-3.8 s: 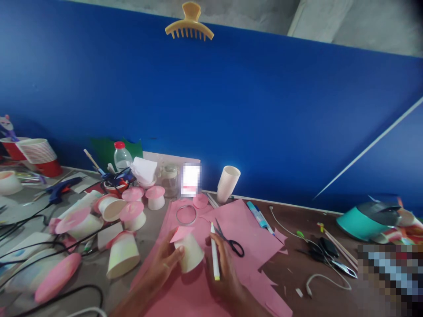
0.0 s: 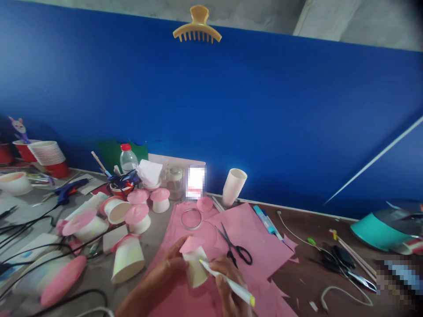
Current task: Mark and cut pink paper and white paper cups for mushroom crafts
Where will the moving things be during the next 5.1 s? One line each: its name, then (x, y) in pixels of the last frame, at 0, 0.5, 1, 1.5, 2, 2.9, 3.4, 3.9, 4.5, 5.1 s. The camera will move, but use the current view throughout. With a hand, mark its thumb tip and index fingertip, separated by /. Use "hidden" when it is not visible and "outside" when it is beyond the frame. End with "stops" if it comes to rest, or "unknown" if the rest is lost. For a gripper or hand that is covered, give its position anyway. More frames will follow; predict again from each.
white marker with yellow end: (229, 283) (228, 284) (227, 279) (226, 282) (229, 276) (228, 287) (229, 287) (228, 292) stops
right hand: (223, 281)/(213, 269) (220, 277)/(210, 273) (219, 272)/(209, 267) (218, 275)/(208, 272) (221, 265)/(210, 265) (219, 278)/(208, 277) (221, 277)/(208, 276) (218, 280)/(207, 279) (218, 282)/(207, 281) (215, 282)/(205, 280)

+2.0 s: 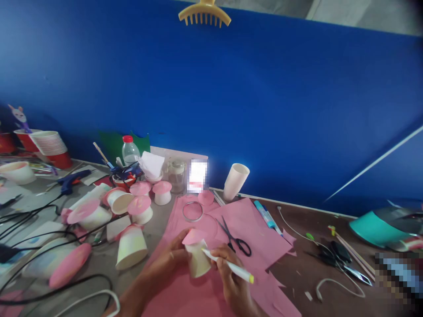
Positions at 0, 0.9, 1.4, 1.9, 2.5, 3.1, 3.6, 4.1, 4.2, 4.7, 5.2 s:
white marker with yellow end: (229, 266) (228, 276) (229, 276) (229, 281) (228, 281) (225, 280) (231, 273) (232, 270) (232, 271) (237, 258) (225, 262)
right hand: (221, 256)/(211, 255) (220, 267)/(209, 266) (222, 266)/(209, 265) (219, 269)/(209, 268) (218, 271)/(208, 270) (216, 271)/(206, 269) (223, 263)/(212, 263) (224, 261)/(213, 262) (224, 263)/(213, 265) (230, 249)/(221, 239) (215, 265)/(215, 244)

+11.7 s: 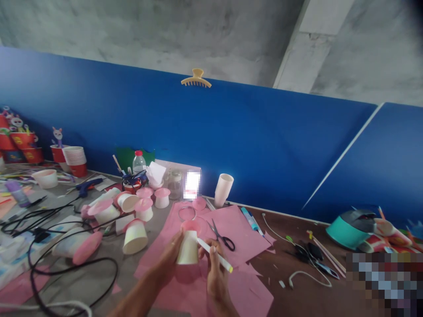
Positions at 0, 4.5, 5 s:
white marker with yellow end: (215, 255) (204, 252) (216, 250)
right hand: (212, 246)/(202, 249) (194, 253)/(201, 235) (218, 244)/(205, 240)

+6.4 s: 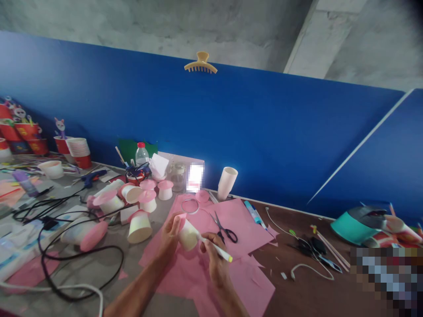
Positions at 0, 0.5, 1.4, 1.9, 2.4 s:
white marker with yellow end: (216, 248) (210, 253) (216, 252) (209, 255) (205, 258)
right hand: (209, 237)/(203, 239) (202, 241)/(195, 241) (207, 241)/(201, 244) (201, 245)/(196, 248) (195, 249)/(192, 248)

